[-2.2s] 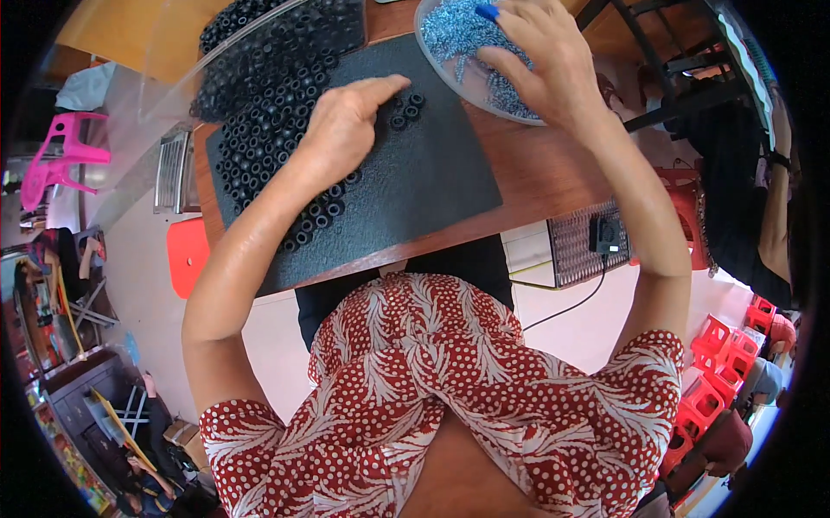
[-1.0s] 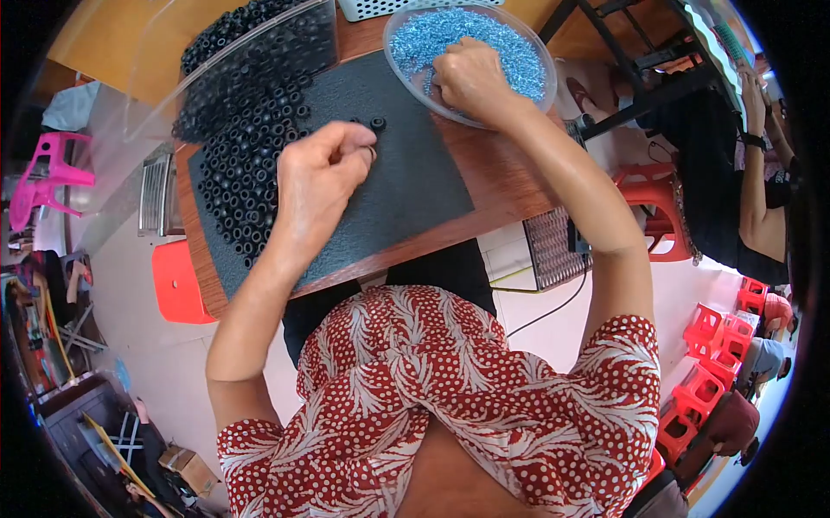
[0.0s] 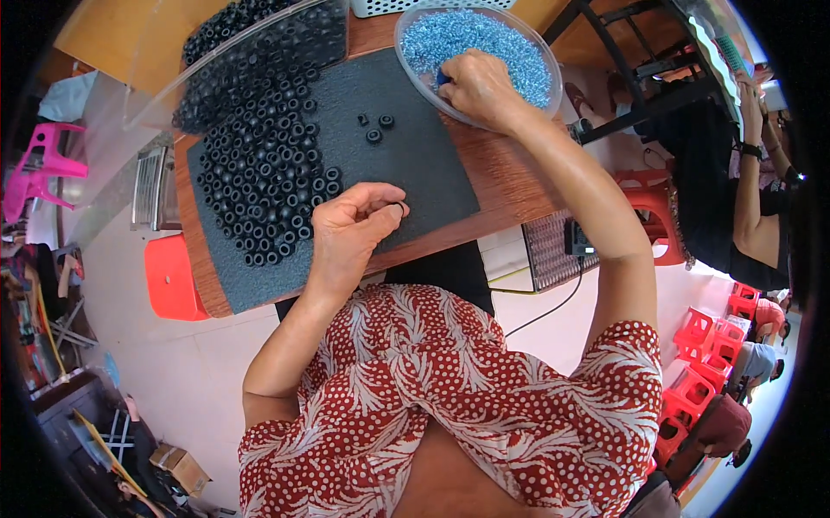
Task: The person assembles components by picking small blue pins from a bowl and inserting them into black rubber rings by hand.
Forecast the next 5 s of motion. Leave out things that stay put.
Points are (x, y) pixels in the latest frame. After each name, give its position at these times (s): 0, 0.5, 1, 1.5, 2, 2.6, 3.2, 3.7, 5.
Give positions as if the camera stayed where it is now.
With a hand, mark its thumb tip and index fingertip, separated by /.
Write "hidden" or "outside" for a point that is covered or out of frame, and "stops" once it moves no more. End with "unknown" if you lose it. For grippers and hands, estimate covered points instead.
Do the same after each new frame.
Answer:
black rubber ring: (403, 206) (402, 208) (401, 209) (394, 201) (390, 194) (386, 177) (387, 179) (390, 177) (398, 182)
right hand: (445, 85)/(456, 82) (463, 80)/(454, 79) (470, 70)/(469, 66) (449, 81)/(454, 75) (446, 82)/(451, 73) (417, 186)/(423, 176) (410, 188)/(421, 183) (415, 190)/(421, 188) (398, 173)/(430, 176)

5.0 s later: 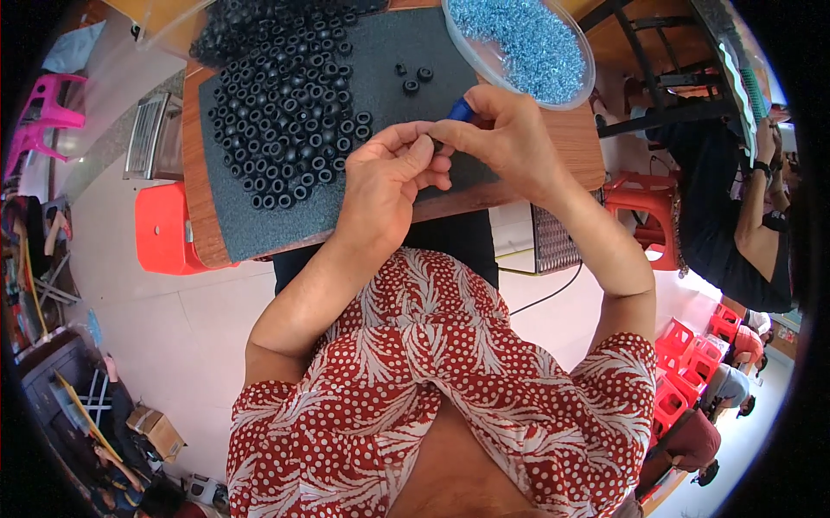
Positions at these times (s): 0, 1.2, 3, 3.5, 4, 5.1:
black rubber ring: (432, 141) (429, 142) (442, 147) (442, 149) (444, 149) (447, 154)
small black plug: (401, 70) hidden (453, 144) hidden hidden hidden
left hand: (421, 132)/(438, 132) (415, 136)/(431, 126) (428, 142)/(441, 134) (439, 146)/(443, 136) (439, 147)/(443, 134) (433, 139)/(448, 149)
right hand: (437, 131)/(466, 140) (463, 117)/(480, 106) (466, 154)/(474, 137) (468, 153)/(470, 139) (462, 159)/(471, 137) (461, 166)/(471, 136)

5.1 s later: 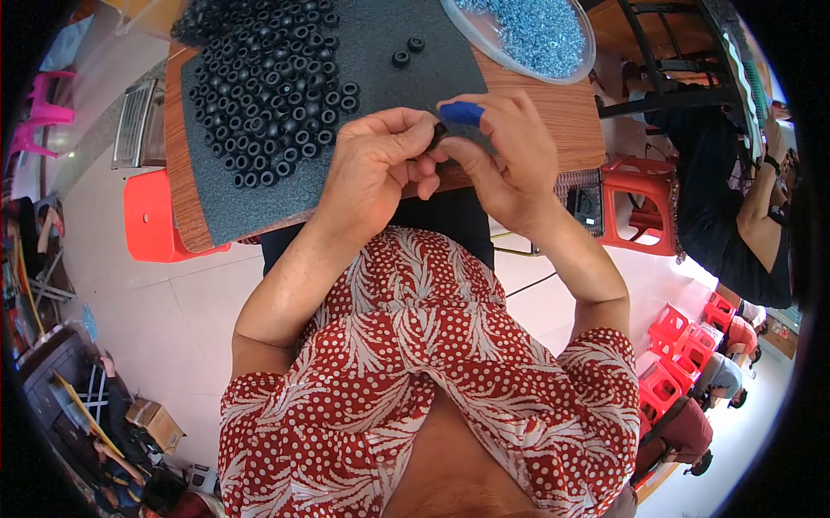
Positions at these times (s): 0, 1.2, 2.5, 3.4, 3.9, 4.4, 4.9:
black rubber ring: (438, 132) (450, 135) hidden (449, 139) (444, 148) (447, 152) (454, 147)
left hand: (423, 117)/(439, 127) (431, 126)/(451, 147) (449, 129)/(457, 135) (437, 131)/(453, 160) (431, 137)/(450, 154) (436, 145)/(454, 154) (443, 144)/(458, 148)
right hand: (453, 145)/(464, 113) (450, 145)/(474, 140) (447, 150)/(471, 141) (444, 152)/(475, 150) (441, 161)/(468, 150) (449, 167)/(472, 160) (455, 165)/(475, 152)

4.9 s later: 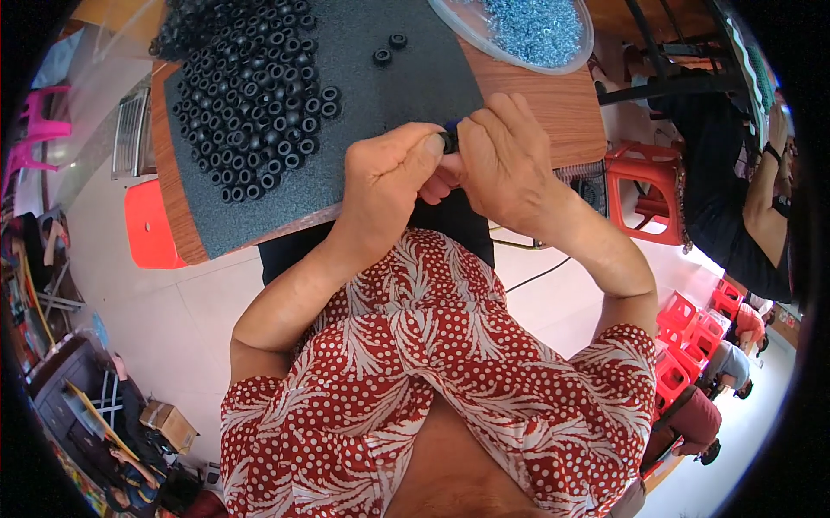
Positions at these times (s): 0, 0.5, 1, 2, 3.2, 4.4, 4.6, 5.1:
black rubber ring: (446, 141) (435, 134) (427, 134) (424, 138) (423, 124) (408, 104) (407, 102) (412, 108)
left hand: (434, 140)/(450, 142) (424, 134)/(444, 132) (423, 134)/(433, 123) (421, 136)/(436, 125) (411, 115)/(436, 119) (395, 96)/(412, 89) (393, 92)/(412, 90) (402, 97)/(420, 95)
right hand: (448, 160)/(469, 146) (448, 152)/(466, 141) (451, 143)/(463, 131) (435, 143)/(433, 150) (432, 132)/(433, 131) (431, 118)/(434, 104) (434, 115)/(436, 110) (435, 114)/(439, 109)

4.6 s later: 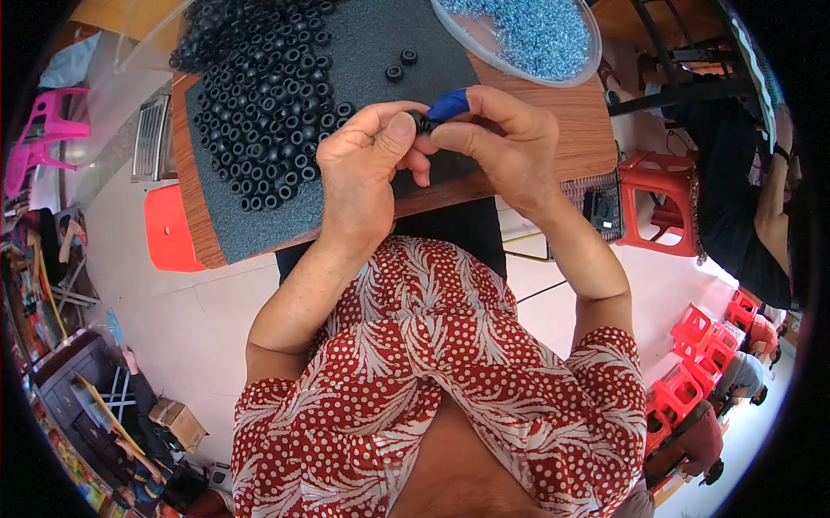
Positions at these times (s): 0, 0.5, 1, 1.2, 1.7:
black rubber ring: (416, 122) (421, 127) (421, 127) (426, 132) (430, 135)
small black plug: (428, 124) (432, 130) (432, 133) (435, 136) (441, 142)
left hand: (404, 112)/(422, 109) (412, 117)/(429, 114) (410, 119)/(432, 119) (417, 124)/(434, 123) (423, 131)/(437, 124)

